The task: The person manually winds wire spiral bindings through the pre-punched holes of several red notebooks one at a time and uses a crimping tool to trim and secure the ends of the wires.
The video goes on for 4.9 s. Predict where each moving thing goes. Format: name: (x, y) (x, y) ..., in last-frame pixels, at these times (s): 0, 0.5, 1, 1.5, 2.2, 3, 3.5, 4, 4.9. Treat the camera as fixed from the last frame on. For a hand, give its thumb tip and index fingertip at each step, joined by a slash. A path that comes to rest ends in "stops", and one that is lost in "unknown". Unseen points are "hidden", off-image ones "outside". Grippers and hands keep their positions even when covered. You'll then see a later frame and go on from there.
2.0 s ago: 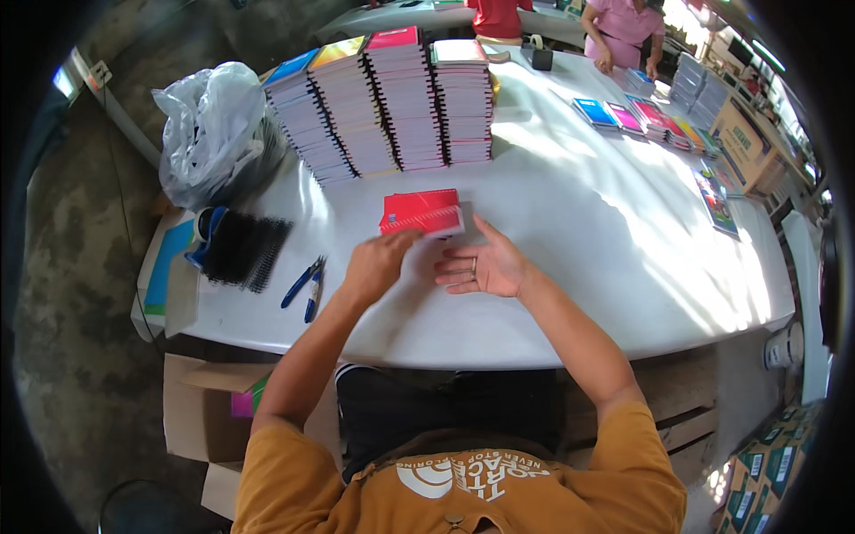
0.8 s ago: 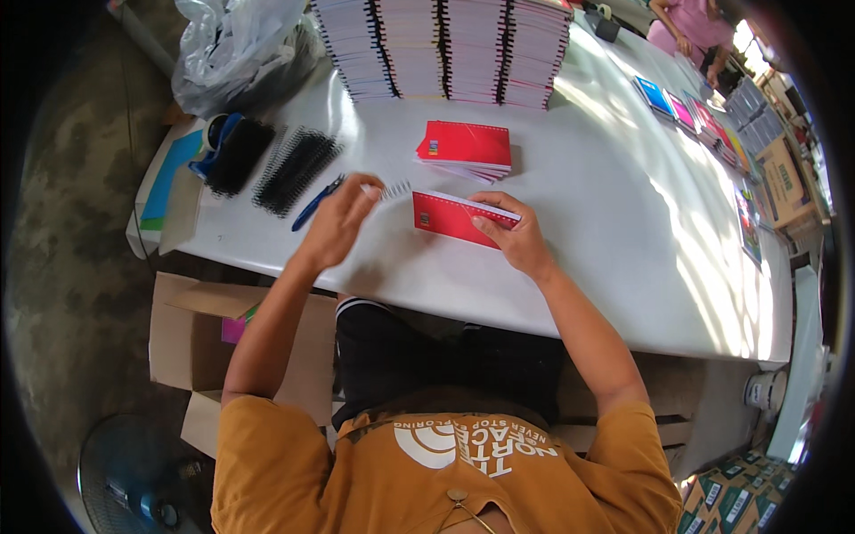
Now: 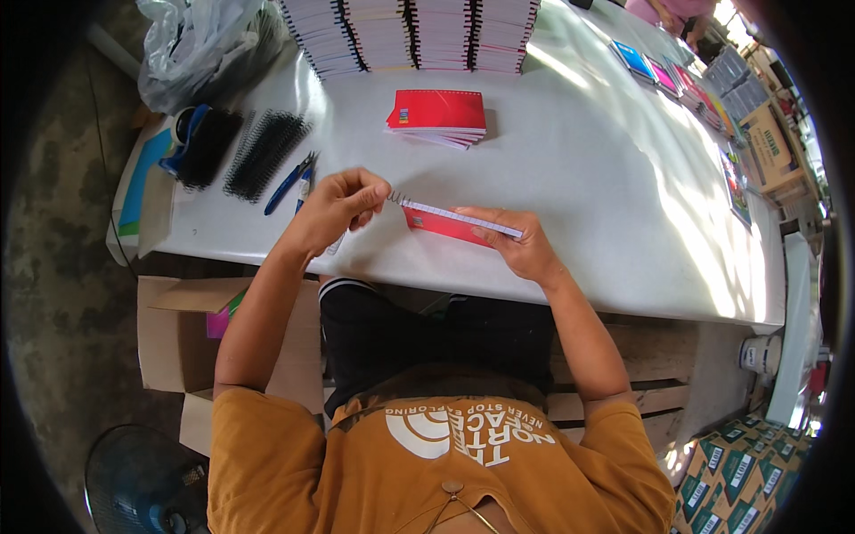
red notebook: (457, 226) (437, 247) (430, 273) (440, 259) (450, 252) (489, 222) (537, 201) stops
red notebook: (438, 109) (438, 109) (438, 109) (438, 109) (438, 109) (438, 109) (505, 235) (449, 219) (449, 220)
black wire spiral coil: (383, 196) (373, 203) (395, 249) (411, 233) (396, 225) (476, 213) (512, 208) stops
left hand: (383, 181)/(378, 200) (421, 291)/(392, 219) (426, 281)/(382, 216) (453, 309)/(430, 244) (467, 259)/(475, 243) (494, 211)/(513, 153) (470, 248)/(499, 229) (276, 129)/(265, 129) (386, 190)/(380, 190)
right hand: (475, 230)/(460, 210) (457, 255)/(443, 231) (437, 273)/(420, 250) (440, 266)/(431, 220) (446, 252)/(461, 203) (498, 234)/(489, 201) (533, 213)/(514, 200) (462, 228)/(452, 205) (462, 228)/(452, 205)

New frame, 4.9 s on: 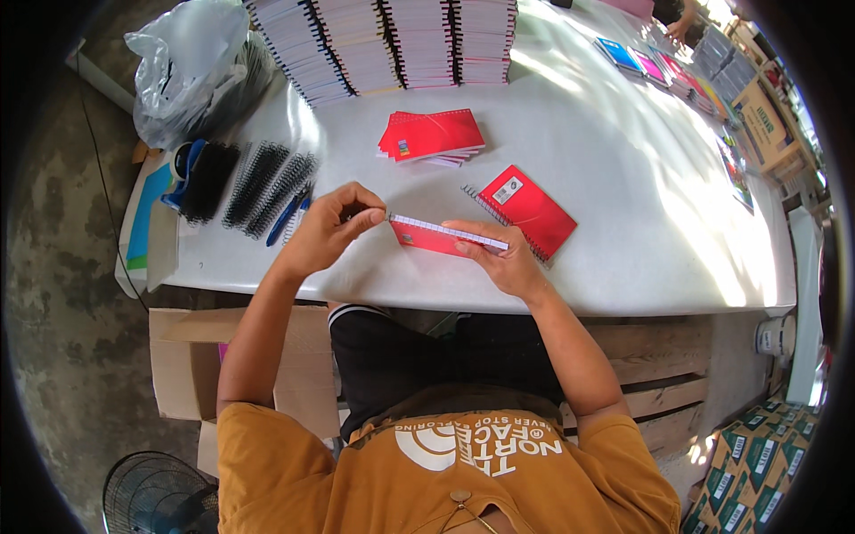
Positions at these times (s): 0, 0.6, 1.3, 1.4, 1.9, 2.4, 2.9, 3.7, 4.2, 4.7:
red notebook: (446, 239) (442, 251) (419, 279) (422, 271) (426, 273) (422, 284) (437, 288) (441, 277) (413, 263) (395, 247)
black wire spiral coil: (374, 214) (384, 232) (354, 240) (369, 245) (354, 244) (363, 249) (371, 250) (391, 253) (393, 245) (397, 234)
left hand: (380, 215)/(376, 214) (387, 251)/(393, 205) (390, 247)/(315, 191) (378, 222)/(350, 194) (423, 342)/(392, 269) (426, 322)/(380, 238) (448, 320)/(395, 245) (466, 257)/(414, 187) (449, 360)/(432, 278) (455, 283)/(456, 243)
right hand: (460, 246)/(447, 224) (452, 258)/(441, 238) (434, 284)/(425, 261) (439, 277)/(431, 254) (445, 276)/(434, 254) (435, 286)/(418, 269) (431, 286)/(412, 261) (430, 280)/(418, 260) (432, 283)/(416, 250) (433, 277)/(428, 266)

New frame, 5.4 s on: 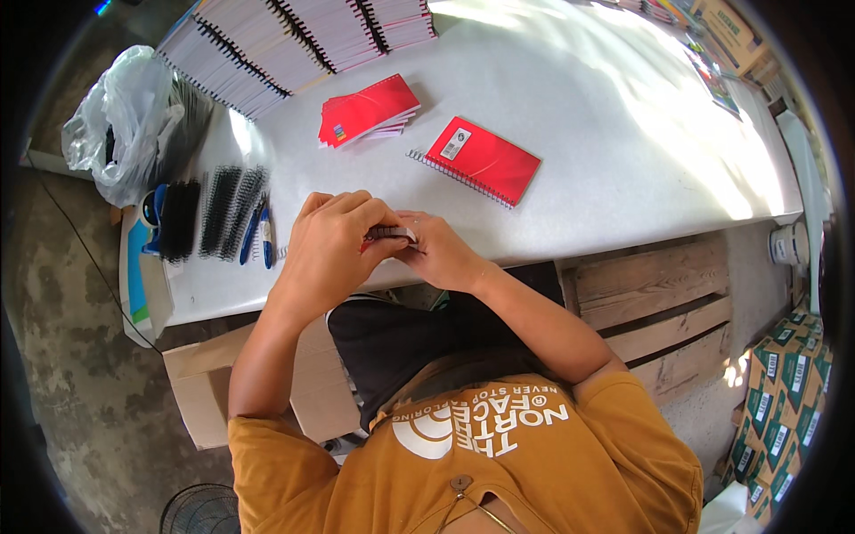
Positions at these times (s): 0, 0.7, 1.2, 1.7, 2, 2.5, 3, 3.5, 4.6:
red notebook: (484, 160) (484, 160) (484, 160) (497, 171) (494, 157) (502, 141) (495, 142) stops
red notebook: (378, 240) (385, 237) (386, 242) (478, 130) (496, 118) stops
red notebook: (371, 109) (371, 109) (371, 109) (371, 109) (371, 109) (371, 109) (404, 147) (402, 200) (402, 207)
black wire spiral coil: (461, 179) (461, 179) (461, 179) (476, 190) (489, 170) (497, 148) (486, 143) stops
black wire spiral coil: (370, 235) (377, 233) (383, 234) (493, 107) (506, 96) stops
left hand: (392, 250)/(389, 224) (402, 244)/(393, 222) (402, 249)/(403, 221) (452, 161)/(469, 136) (462, 170)/(459, 142) (473, 147)/(464, 128) (382, 176)/(397, 153) (246, 191)/(234, 197) (325, 194)/(326, 207)
right hand: (383, 250)/(375, 241) (388, 250)/(376, 246) (390, 250)/(377, 243) (492, 195)/(563, 150) (514, 188)/(540, 146) (526, 157)/(540, 127) (501, 144)/(467, 158) (416, 194)/(405, 178) (420, 206)/(398, 189)

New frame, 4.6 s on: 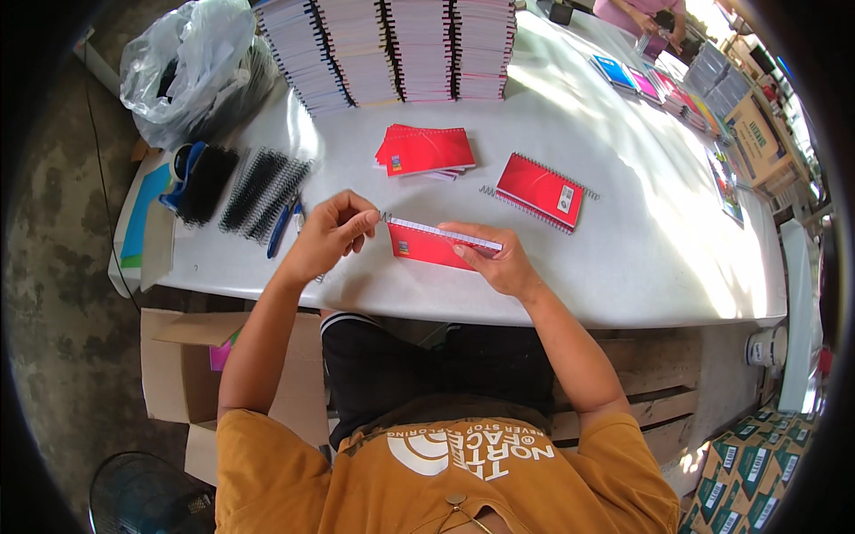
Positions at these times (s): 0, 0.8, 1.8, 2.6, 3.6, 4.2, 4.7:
red notebook: (441, 246) (416, 293) (420, 274) (421, 261) (544, 186) stops
red notebook: (430, 151) (430, 151) (430, 151) (430, 151) (446, 232) (401, 224) (424, 223)
black wire spiral coil: (374, 216) (378, 271) (396, 259) (398, 241) (529, 203) stops
left hand: (375, 211)/(370, 223) (410, 294)/(341, 218) (450, 366)/(451, 313) (458, 285)/(468, 266) (431, 255)/(455, 234) (259, 166)/(252, 163) (344, 206)/(345, 205)
right hand: (456, 249)/(442, 228) (439, 297)/(416, 274) (434, 297)/(442, 243) (437, 277)/(443, 240) (477, 200)/(449, 206) (425, 232)/(424, 213) (439, 223)/(428, 206)

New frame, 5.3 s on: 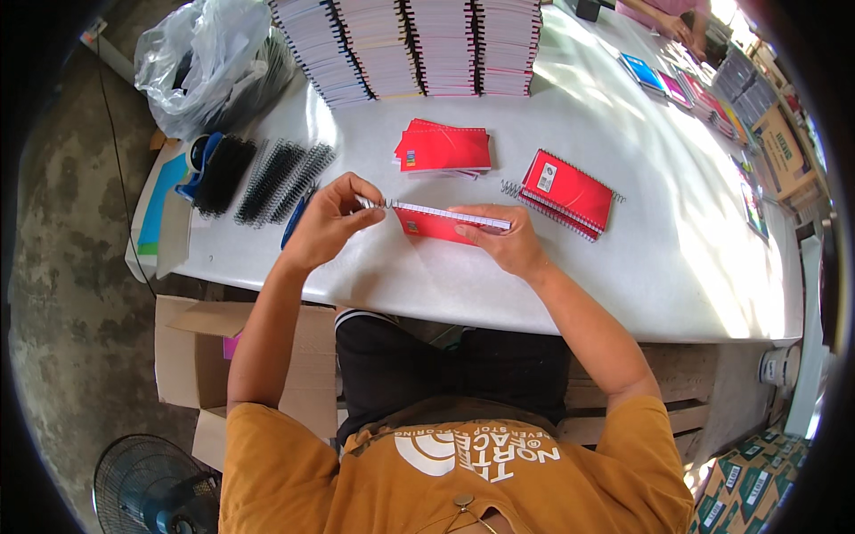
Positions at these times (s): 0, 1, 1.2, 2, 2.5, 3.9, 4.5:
red notebook: (449, 224) (424, 274) (429, 262) (428, 264) (424, 273) (432, 257) (427, 262)
black wire spiral coil: (370, 203) (333, 261) (363, 247) (362, 248) (346, 258) (371, 237) (377, 238)
left hand: (382, 202)/(378, 204) (416, 253)/(314, 201) (396, 260)/(359, 211) (371, 240)/(362, 258) (406, 263)/(311, 212) (399, 247)/(395, 238) (398, 249)/(398, 228)
right hand: (462, 228)/(451, 212) (438, 276)/(424, 256) (443, 264)/(430, 246) (444, 267)/(427, 248) (436, 275)/(420, 256) (444, 258)/(437, 242) (441, 261)/(427, 241)

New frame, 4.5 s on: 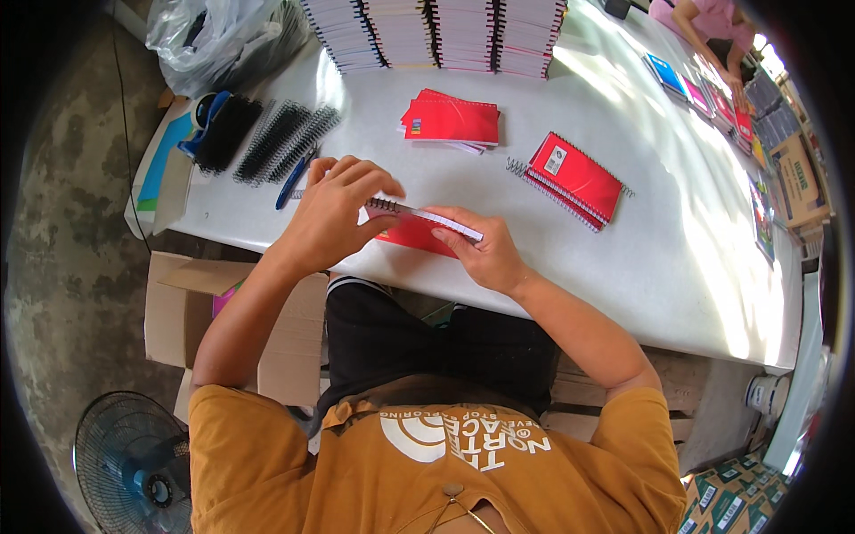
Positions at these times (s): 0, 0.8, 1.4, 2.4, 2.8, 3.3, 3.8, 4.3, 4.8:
red notebook: (422, 232) (421, 242) (435, 267) (340, 281) (354, 253) (424, 229) (387, 226) (424, 226) (434, 233)
black wire spiral coil: (373, 203) (367, 216) (377, 226) hidden hidden (373, 198) (379, 212) (387, 207) (403, 211)
left hand: (393, 215)/(395, 194) (424, 296)/(403, 237) (440, 323)/(404, 241) (406, 48)/(399, 1) (415, 88)/(431, 52) (456, 211)/(416, 158) (446, 304)/(420, 211) (442, 234)/(457, 217) (452, 240)/(470, 210)
right hand: (437, 233)/(425, 211) (435, 244)/(421, 220) (434, 270)/(430, 223) (329, 333)/(329, 330) (343, 301)/(341, 294) (424, 233)/(413, 217) (418, 253)/(405, 224) (424, 235)/(421, 228) (436, 234)/(430, 215)

